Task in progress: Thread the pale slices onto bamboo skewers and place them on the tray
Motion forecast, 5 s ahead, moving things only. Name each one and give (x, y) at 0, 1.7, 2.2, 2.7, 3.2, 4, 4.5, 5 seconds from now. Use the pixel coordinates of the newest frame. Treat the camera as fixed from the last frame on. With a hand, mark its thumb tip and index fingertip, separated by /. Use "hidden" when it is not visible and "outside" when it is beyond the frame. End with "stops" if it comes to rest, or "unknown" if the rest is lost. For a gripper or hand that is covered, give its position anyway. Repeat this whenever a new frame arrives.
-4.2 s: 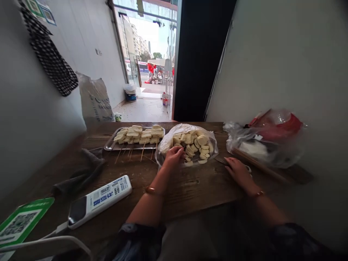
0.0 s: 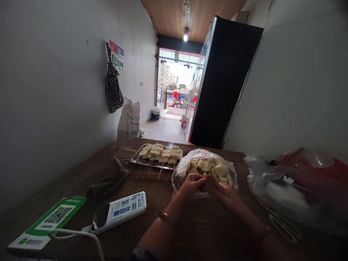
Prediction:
bundle of bamboo skewers: (224, 197) (222, 195) (249, 205) (273, 214) (282, 220) stops
few loose bamboo skewers: hidden hidden (191, 175) (194, 176) (203, 185) (216, 199) (228, 211) (228, 211)
left hand: (209, 179)/(207, 185) (205, 174)/(202, 179) (183, 162)/(181, 166) (185, 162)/(183, 166) (194, 167)/(193, 170) (199, 173)/(196, 177) (195, 176)/(193, 179) (207, 173)/(204, 175)

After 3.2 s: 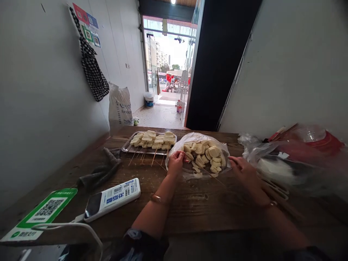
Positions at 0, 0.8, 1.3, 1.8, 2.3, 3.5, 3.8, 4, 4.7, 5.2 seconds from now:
few loose bamboo skewers: (196, 168) (207, 180) (215, 188) stops
single bamboo skewer: hidden hidden hidden hidden hidden (208, 158) (204, 158) (201, 161) (197, 165) (198, 164)
pale bun slice: hidden hidden (215, 153) (216, 151) (217, 152) (200, 150) (196, 151) (192, 153) stops
left hand: (186, 151)/(185, 155) (191, 157)/(189, 161) (188, 160)/(186, 163) (200, 156)/(197, 158) (202, 156)/(200, 158) (204, 152)/(197, 147) (199, 150)/(194, 147) (196, 152)/(190, 148) (192, 151)/(189, 149) (196, 152)/(192, 149)
right hand: (231, 163)/(227, 159) (205, 165)/(203, 168) (216, 155)/(210, 154) (221, 152)/(216, 150) (218, 152)/(213, 150) (209, 158)/(200, 155) (207, 162)/(198, 156) (205, 164)/(197, 160) (202, 169)/(195, 164) (203, 169)/(195, 164)

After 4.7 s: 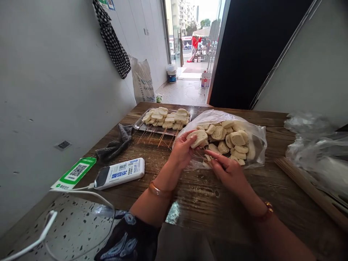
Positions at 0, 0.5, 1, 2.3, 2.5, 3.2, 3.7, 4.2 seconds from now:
single bamboo skewer: (207, 154) (208, 152) (212, 154) (216, 157) (216, 158) (216, 159) (209, 155) (227, 148)
pale bun slice: (198, 138) (201, 139) (207, 143) (208, 145) (208, 146) (211, 149) (205, 145) (224, 138)
left hand: (200, 135)/(198, 132) (205, 138)/(202, 132) (210, 142)/(209, 136) (202, 140)/(210, 133) (204, 142)/(212, 135) (209, 144)/(217, 139) (207, 138)/(211, 137) (204, 135)/(206, 133)
right hand: (212, 161)/(204, 152) (213, 160)/(205, 151) (214, 157)/(207, 150) (217, 162)/(212, 159) (217, 163)/(212, 160) (215, 160)/(213, 165) (211, 158)/(206, 158) (228, 148)/(223, 151)

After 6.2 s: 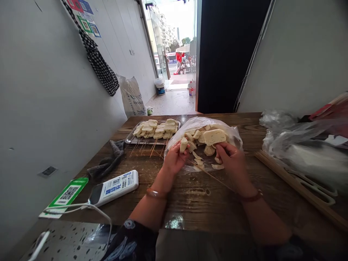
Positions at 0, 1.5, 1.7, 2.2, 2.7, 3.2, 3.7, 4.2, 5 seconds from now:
single bamboo skewer: (217, 146) (218, 146) (210, 153) (200, 164) (200, 162) (201, 161) stops
pale bun slice: (214, 137) (215, 136) (206, 144) (195, 156) (195, 155) (196, 155) (196, 155) (197, 154) (199, 155)
left hand: (185, 144)/(186, 141) (188, 142)/(185, 141) (183, 140)/(181, 138) (178, 139)/(176, 136) (179, 140)/(178, 137) (180, 140)/(179, 136) (185, 141)/(184, 137) (188, 143)/(187, 139) (189, 147)/(190, 139)
right hand: (217, 146)/(213, 148) (217, 145)/(213, 148) (209, 152)/(207, 155) (200, 163)/(198, 165) (200, 162)/(198, 164) (201, 161)/(198, 163) stops

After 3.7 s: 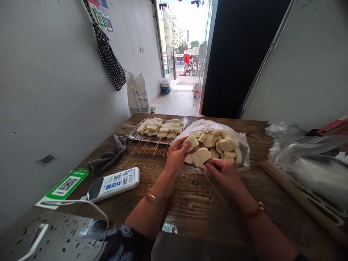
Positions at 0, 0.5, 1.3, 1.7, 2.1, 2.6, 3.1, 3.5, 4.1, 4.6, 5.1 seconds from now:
left hand: (192, 142)/(190, 138) (195, 145)/(193, 140) (197, 148)/(197, 141) (191, 144)/(193, 137) (192, 145)/(196, 138) (191, 145)/(197, 139) (192, 146)/(199, 141) (193, 147)/(200, 142) (188, 142)/(193, 139) (195, 146)/(198, 141) (193, 145)/(196, 140)
right hand: (206, 164)/(204, 168) (206, 163)/(204, 167) (206, 164)/(205, 167) (206, 165)/(205, 166) (207, 165)/(208, 169) (207, 165)/(210, 171) (208, 165)/(211, 173) (208, 165)/(211, 173) (204, 166)/(201, 164) stops

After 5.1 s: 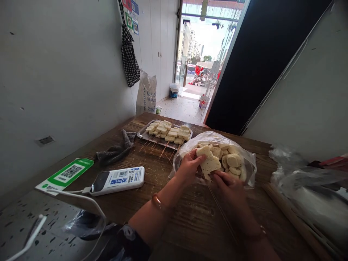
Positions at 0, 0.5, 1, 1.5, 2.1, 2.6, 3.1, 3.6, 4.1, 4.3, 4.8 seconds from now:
single bamboo skewer: (214, 174) (207, 171) (209, 172) (216, 173) (231, 166) (229, 165) (221, 173) (215, 175) (213, 177) stops
pale bun slice: (210, 166) (203, 162) (205, 164) (213, 166) (229, 158) (227, 157) (217, 165) (210, 167) (208, 170) stops
pale bun slice: (204, 153) (196, 151) (199, 152) (207, 154) (226, 147) (224, 146) (211, 153) (204, 157) (201, 160) stops
pale bun slice: hidden hidden hidden hidden hidden (200, 159) (198, 145) (195, 148) (191, 147) stops
left hand: (208, 155)/(208, 150) (202, 149)/(204, 148) (204, 150)/(208, 151) (208, 153)/(209, 150) (197, 162)/(201, 159) (202, 159)/(202, 159) (197, 148)/(191, 144) (190, 143)/(194, 141) (186, 144)/(185, 142) stops
right hand: (214, 175)/(210, 173) (211, 176)/(206, 174) (210, 176)/(206, 173) (217, 173)/(213, 175) (232, 166)/(227, 166) (230, 166)/(225, 166) (220, 172)/(217, 177) (216, 174)/(212, 178) (214, 177)/(210, 179) stops

